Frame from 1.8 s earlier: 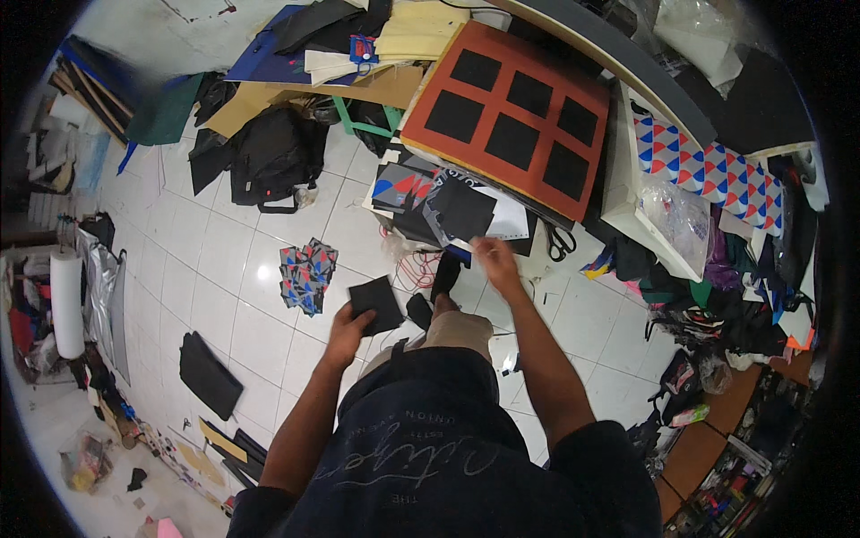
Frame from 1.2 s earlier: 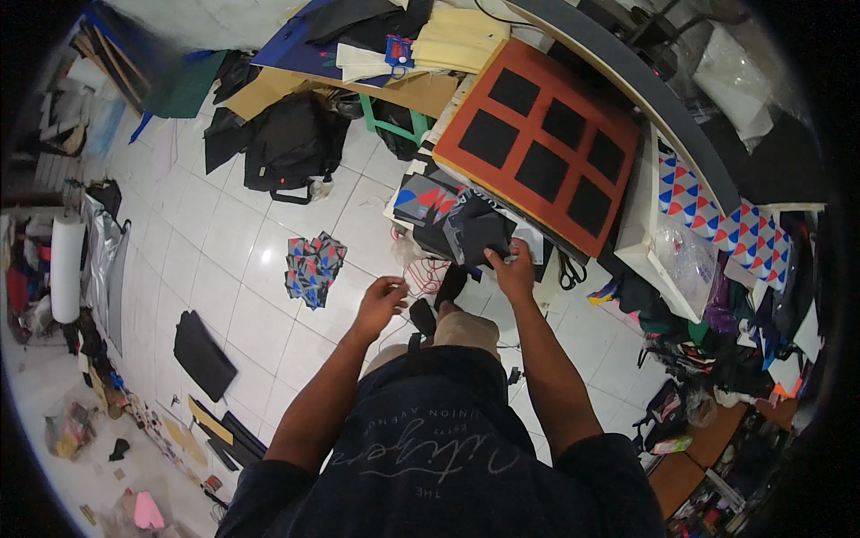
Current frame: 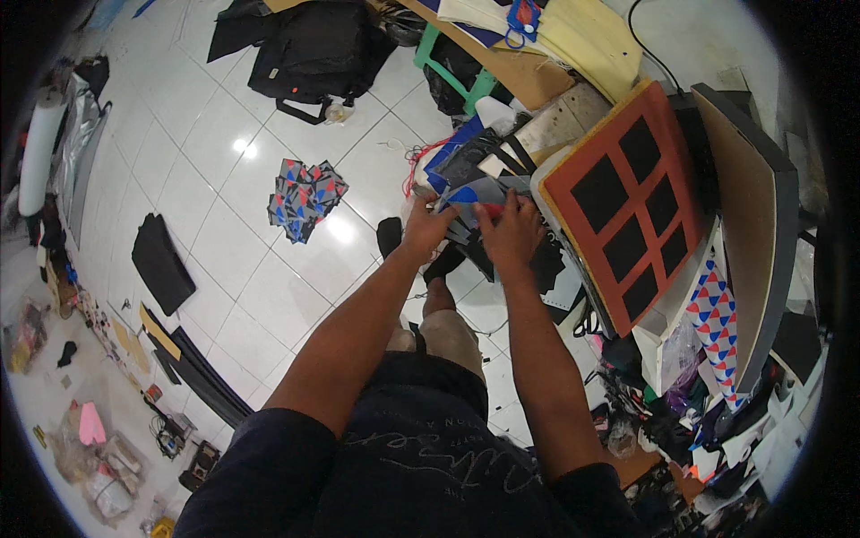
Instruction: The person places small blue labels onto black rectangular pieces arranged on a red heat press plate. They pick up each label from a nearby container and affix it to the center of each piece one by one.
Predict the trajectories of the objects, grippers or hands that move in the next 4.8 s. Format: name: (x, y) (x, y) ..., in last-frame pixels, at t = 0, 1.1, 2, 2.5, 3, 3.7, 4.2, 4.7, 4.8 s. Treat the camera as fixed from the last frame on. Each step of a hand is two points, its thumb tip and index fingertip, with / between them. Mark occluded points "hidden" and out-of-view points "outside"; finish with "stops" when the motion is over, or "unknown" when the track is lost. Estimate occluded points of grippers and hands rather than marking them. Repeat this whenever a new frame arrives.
red, blue and grey patterned fabric pieces: (473, 199) (355, 198) (294, 188) (294, 188) hidden hidden hidden hidden hidden
grey transfer sheet with PCG lettering: hidden (516, 217) (513, 231) (505, 232) stops
left hand: (456, 209)/(434, 196) (333, 211)/(348, 203) (255, 256)/(258, 262) (328, 275)/(328, 275) (312, 194)/(309, 198) (347, 265)/(339, 258) (370, 277)/(358, 264) (383, 262)/(371, 251) (386, 262)/(374, 251)
right hand: (481, 211)/(516, 192) (500, 251)/(518, 230) (504, 301)/(508, 285) (495, 337)/(501, 325) (622, 348)/(619, 347) (643, 321)/(654, 311) (649, 319)/(652, 317) (655, 325)/(656, 324) (656, 326)/(657, 325)

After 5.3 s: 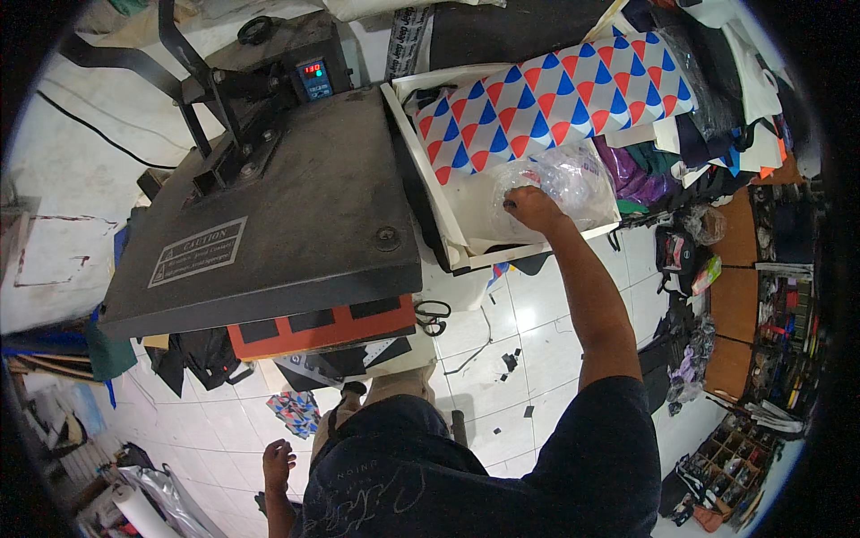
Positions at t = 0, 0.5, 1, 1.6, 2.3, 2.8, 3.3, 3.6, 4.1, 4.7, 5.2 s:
small blue label: hidden hidden hidden (397, 328) (290, 369) (256, 386) (258, 410) (254, 404) (260, 401) (273, 322) (273, 321)
left hand: (286, 445)/(285, 442) (287, 445)/(286, 441) (303, 439)/(302, 435) (353, 316)/(386, 314) (282, 358)/(298, 352) (257, 391)/(264, 381) (256, 408)/(261, 401) stops
right hand: (507, 206)/(509, 201) (508, 204)/(511, 199) (513, 192)/(514, 188) (414, 310)/(404, 303) (298, 355)/(304, 349) (263, 377)/(267, 374) (263, 402)/(267, 393) (270, 406)/(274, 399) (271, 395)/(278, 392) (279, 312)/(290, 307) (281, 312)/(289, 305)

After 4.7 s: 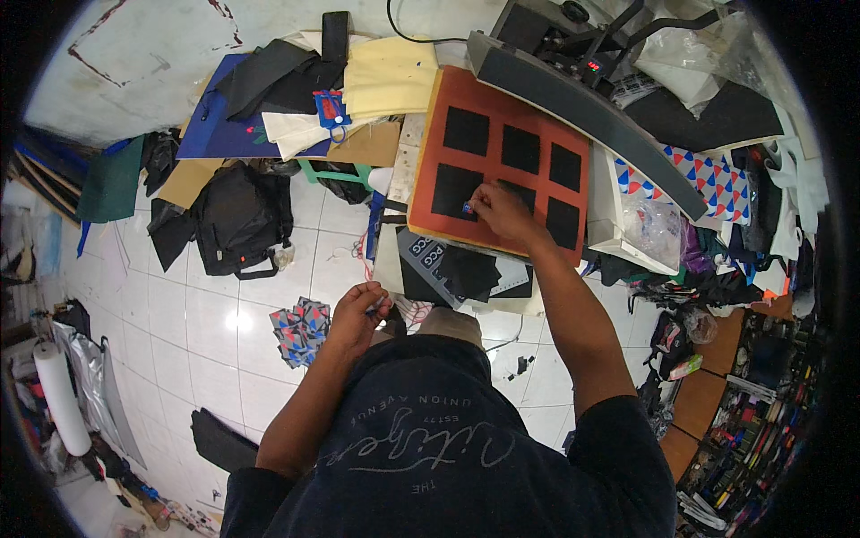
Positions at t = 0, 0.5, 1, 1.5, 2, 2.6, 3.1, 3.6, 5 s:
small blue label: hidden hidden hidden hidden hidden (425, 277) (427, 271) (435, 268) (476, 263)
left hand: (379, 289)/(378, 286) (383, 290)/(385, 288) (385, 294)/(386, 292) (385, 294)/(387, 291) (384, 293)/(386, 290) (412, 277)/(421, 267) (421, 270)/(427, 264) (435, 265)/(437, 263) (462, 264)/(463, 262)
right hand: (473, 204)/(480, 206) (475, 205)/(481, 204) (474, 205)/(481, 205) (474, 205)/(480, 202) (492, 200)/(496, 196) (436, 283)/(435, 267) (438, 274)/(441, 270) (450, 274)/(450, 269) (480, 267)/(477, 266)

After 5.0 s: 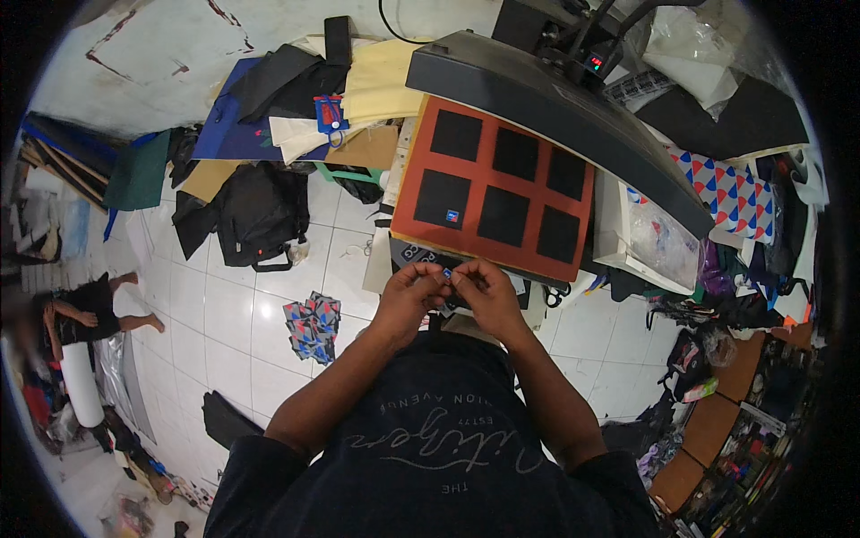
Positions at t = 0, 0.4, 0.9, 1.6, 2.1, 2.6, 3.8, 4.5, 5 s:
small blue label: (447, 273) (463, 261) (511, 231) stops
small blue label: hidden hidden hidden hidden hidden hidden (478, 297) (513, 283) (512, 278)
left hand: (436, 273)/(439, 271) (419, 268)/(434, 272) (407, 279)/(418, 279) (412, 281)/(423, 282) (413, 281)/(424, 283) (412, 282)/(423, 283) (468, 266)/(488, 266) (498, 277)/(499, 279) (499, 277)/(501, 278)
right hand: (457, 277)/(455, 276) (478, 261)/(476, 262) (520, 231)/(521, 232) (518, 233)/(523, 231) (517, 232)/(523, 230) (517, 232)/(525, 230) (493, 289)/(495, 277) (520, 282)/(520, 273) (515, 281)/(512, 280)

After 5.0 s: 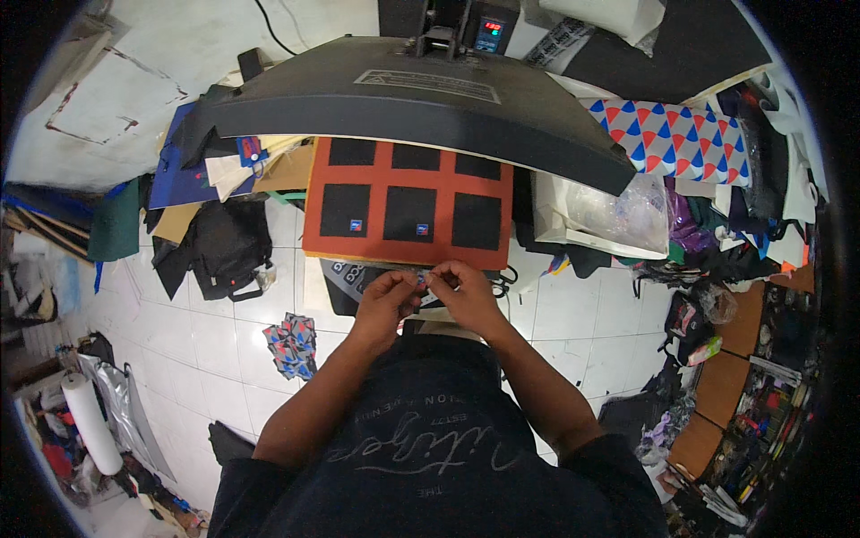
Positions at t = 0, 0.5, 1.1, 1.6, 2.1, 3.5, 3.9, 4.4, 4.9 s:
small blue label: (422, 278) (489, 237) stops
small blue label: hidden hidden hidden hidden hidden hidden (387, 297) (382, 303) (367, 280)
left hand: (411, 280)/(416, 280) (391, 288)/(395, 288) (385, 298)/(391, 297) (386, 297)/(394, 296) (386, 295)/(393, 294) (377, 296)/(387, 295) (354, 267)/(393, 263) (366, 270)/(394, 267) (356, 278)/(368, 274)
right hand: (430, 280)/(431, 279) (498, 238)/(500, 236) (497, 238)/(503, 235) (496, 238)/(502, 235) (497, 236)/(503, 234) (503, 236)/(507, 230) (416, 291)/(417, 275) (392, 294)/(389, 284) (380, 287)/(370, 273)

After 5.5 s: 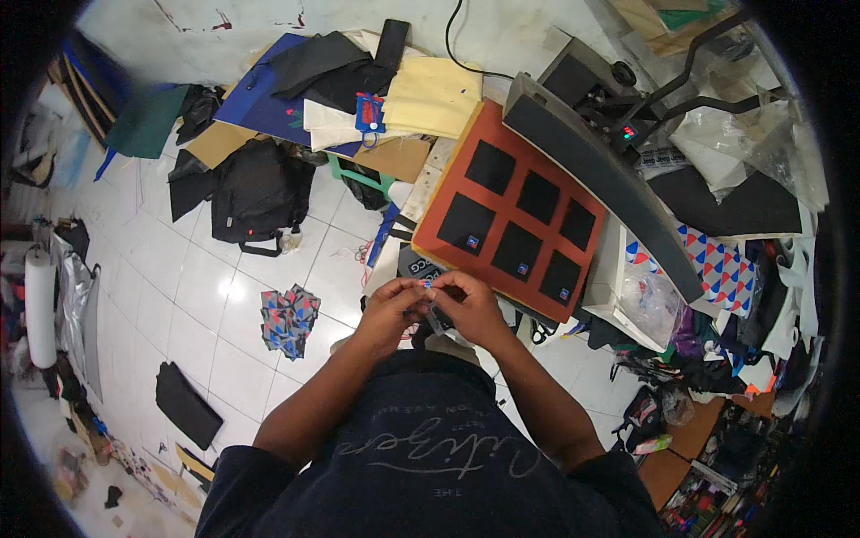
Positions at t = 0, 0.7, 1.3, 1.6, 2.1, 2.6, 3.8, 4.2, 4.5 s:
small blue label: (427, 282) (393, 280) (392, 267) (427, 233) (497, 184) stops
small blue label: hidden hidden hidden hidden (360, 311) hidden (364, 313) (419, 286) (457, 296)
left hand: (421, 289)/(424, 287) (389, 285)/(392, 285) (385, 275)/(388, 274) (386, 274)/(390, 274) (366, 289)/(369, 289) (374, 290)/(377, 289) (367, 286)/(377, 289) (388, 243)/(435, 247) (428, 253)/(471, 256)
right hand: (433, 293)/(435, 289) (405, 285)/(409, 275) (407, 275)/(411, 275) (442, 236)/(445, 239) (505, 181)/(509, 184) (505, 181)/(509, 182) (521, 176)/(527, 177) (470, 262)/(473, 256) (467, 298)/(466, 285)

